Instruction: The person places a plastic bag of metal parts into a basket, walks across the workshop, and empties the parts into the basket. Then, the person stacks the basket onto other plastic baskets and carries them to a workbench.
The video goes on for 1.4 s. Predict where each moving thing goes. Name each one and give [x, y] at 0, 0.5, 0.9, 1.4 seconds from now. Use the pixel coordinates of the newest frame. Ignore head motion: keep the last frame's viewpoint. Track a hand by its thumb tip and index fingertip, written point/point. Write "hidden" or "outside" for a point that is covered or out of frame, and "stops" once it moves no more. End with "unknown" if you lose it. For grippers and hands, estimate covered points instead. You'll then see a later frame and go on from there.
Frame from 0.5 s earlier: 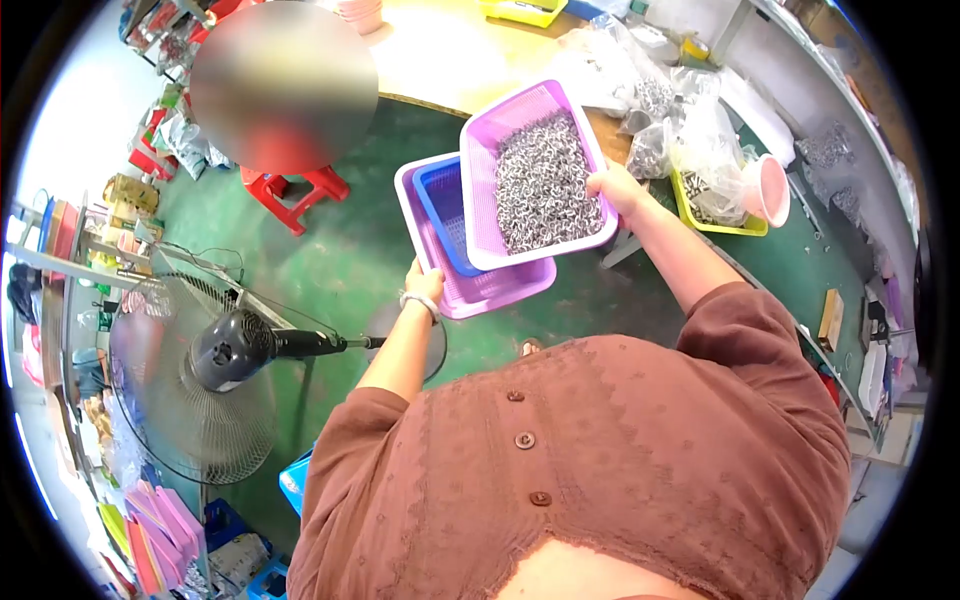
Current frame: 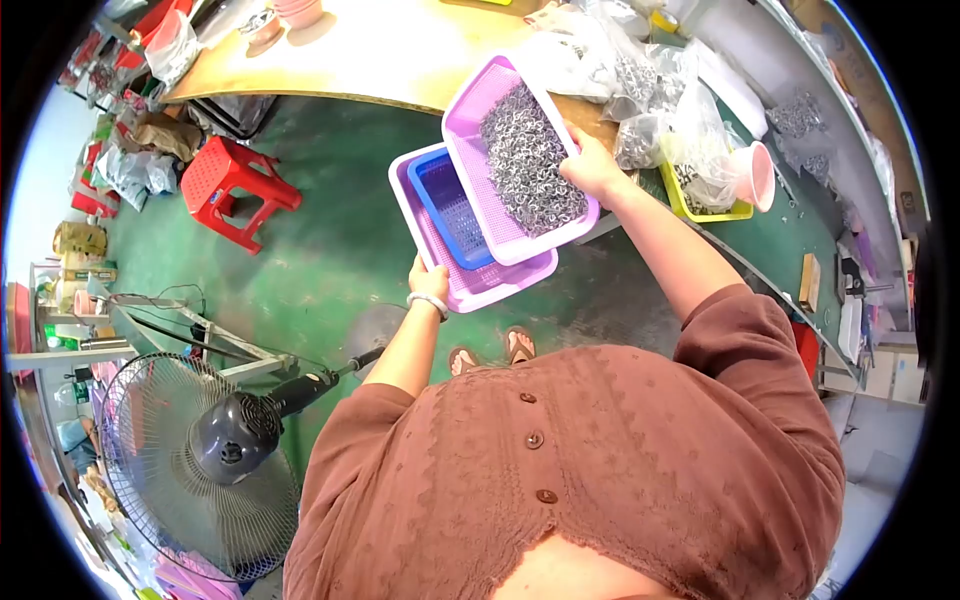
purple basket of metal parts: [519, 159] [509, 143] [495, 92] outside
stacked purple and blue baskets: [462, 229] [444, 210] [409, 148] [409, 53]
left hand: [443, 269]/[434, 245] [425, 250]/[420, 226] [386, 188]/[384, 171] [387, 82]/[384, 77]
right hand: [565, 163]/[560, 126] [559, 153]/[555, 113] [552, 108]/[543, 81] [526, 3]/outside

